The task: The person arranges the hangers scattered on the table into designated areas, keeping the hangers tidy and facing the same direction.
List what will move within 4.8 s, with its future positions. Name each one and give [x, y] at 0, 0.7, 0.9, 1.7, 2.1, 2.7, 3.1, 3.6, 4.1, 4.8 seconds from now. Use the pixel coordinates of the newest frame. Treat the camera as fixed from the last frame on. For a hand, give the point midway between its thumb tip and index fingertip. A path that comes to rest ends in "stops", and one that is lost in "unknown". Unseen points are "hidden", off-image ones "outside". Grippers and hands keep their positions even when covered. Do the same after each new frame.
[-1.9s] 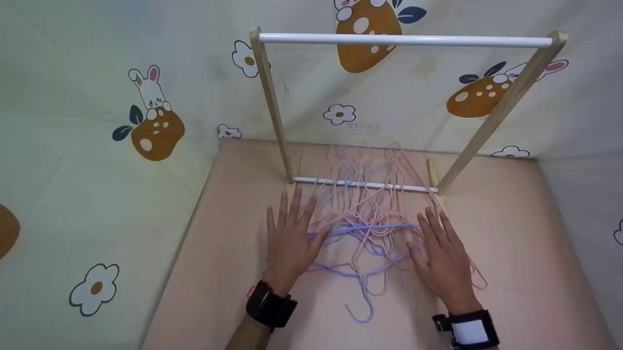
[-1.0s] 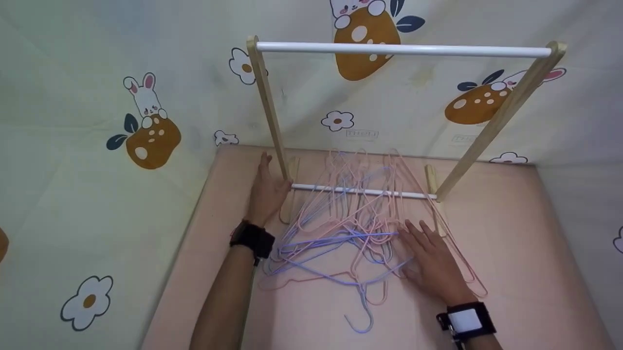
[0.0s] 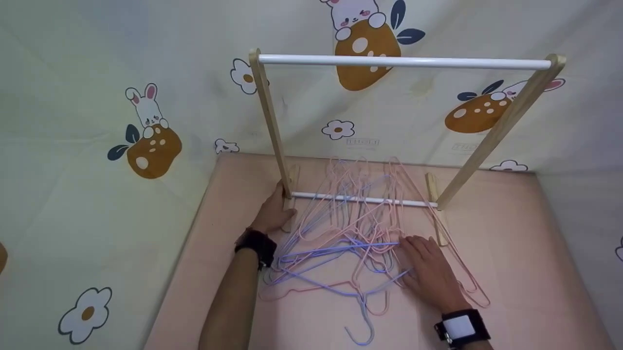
blue wire hanger: [352, 267] [370, 253] [376, 238] [430, 194] [465, 177] [487, 142] [500, 121] [490, 128] stops
right hand: [400, 257] [419, 248] [423, 248] [487, 227] [523, 214] [557, 189] [564, 171] [550, 173] [540, 178] [546, 165]

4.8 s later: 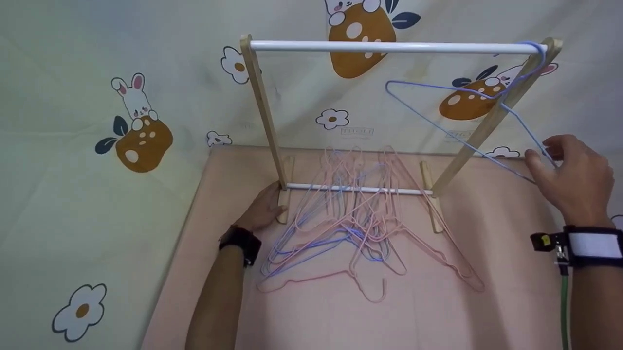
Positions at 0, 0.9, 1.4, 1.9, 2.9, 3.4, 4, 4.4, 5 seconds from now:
pink notched hanger: [336, 248] [336, 248] [336, 248] [336, 248] [336, 248] [336, 248] [336, 248] [338, 250] [349, 261]
right hand: [539, 149] [524, 145] [442, 178] [371, 215] [322, 248] [323, 248] [323, 247] [324, 249] [335, 251]

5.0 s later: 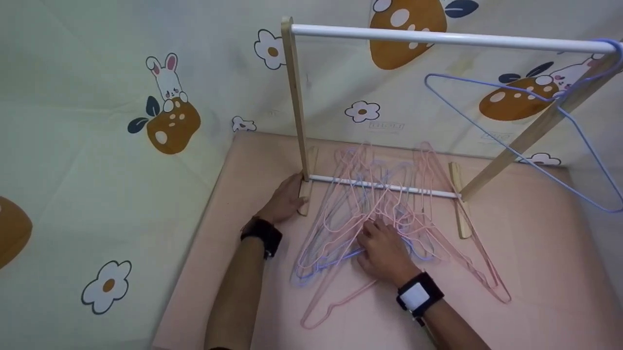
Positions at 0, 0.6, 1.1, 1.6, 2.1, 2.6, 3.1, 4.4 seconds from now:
blue notched hanger: [350, 223] [358, 224] [357, 225] [358, 225] [359, 225] [364, 225] stops
pink notched hanger: [368, 259] [371, 263] [371, 264] [378, 272] [382, 276] stops
right hand: [355, 248] [361, 255] [338, 258] [335, 257] [335, 253] [341, 253] [354, 247] [368, 244]

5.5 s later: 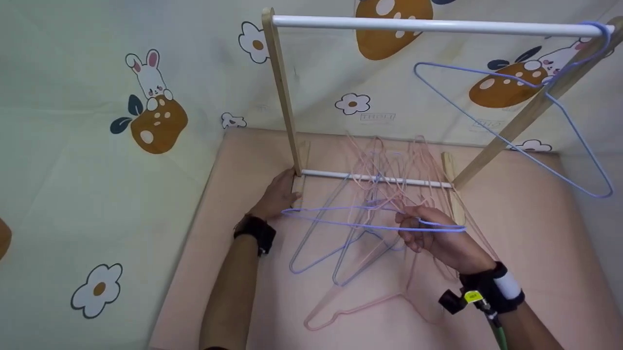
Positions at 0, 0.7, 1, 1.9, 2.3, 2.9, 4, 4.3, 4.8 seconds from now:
blue notched hanger: [374, 217] [381, 259] [368, 276] [391, 277] [401, 251] [432, 211] [509, 125] [523, 110] [522, 111]
right hand: [398, 219] [394, 246] [388, 276] [422, 265] [438, 251] [478, 220] [556, 155] [571, 143] [565, 141]

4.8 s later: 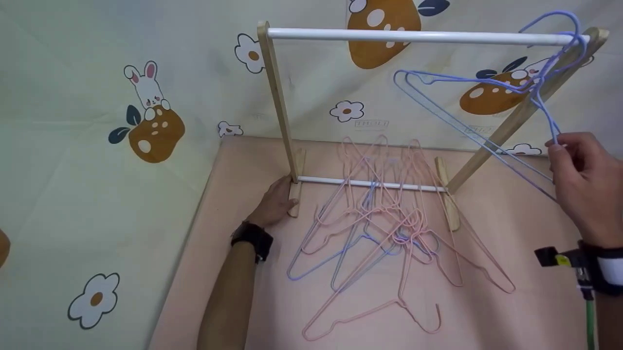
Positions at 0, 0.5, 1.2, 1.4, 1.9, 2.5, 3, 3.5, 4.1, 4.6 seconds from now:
blue notched hanger: [510, 117] [506, 122] [501, 120] [498, 120] stops
right hand: [552, 144] [542, 149] [537, 153] [535, 154] [543, 161] [501, 185] [444, 216] [392, 247] [372, 263] [370, 254]

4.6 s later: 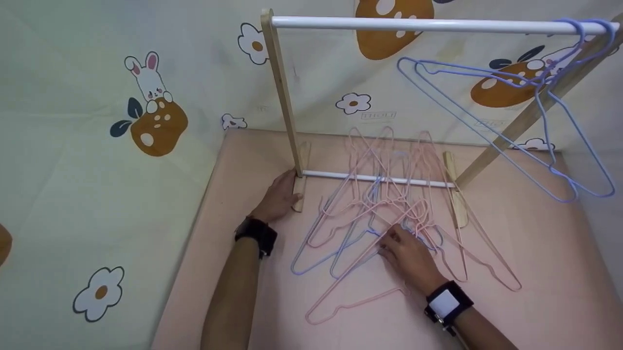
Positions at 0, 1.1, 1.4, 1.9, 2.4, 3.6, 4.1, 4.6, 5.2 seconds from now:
blue notched hanger: [379, 220] [375, 206] [380, 198] [393, 194] [407, 185] [392, 194] [386, 199] [386, 210] [390, 214]
pink notched hanger: [381, 262] [379, 237] [382, 228] [387, 209] [392, 199] [385, 206] [380, 214] [380, 231] [382, 235]
right hand: [375, 250] [373, 224] [374, 218] [382, 203] [389, 185] [383, 192] [381, 198] [390, 202] [418, 208]

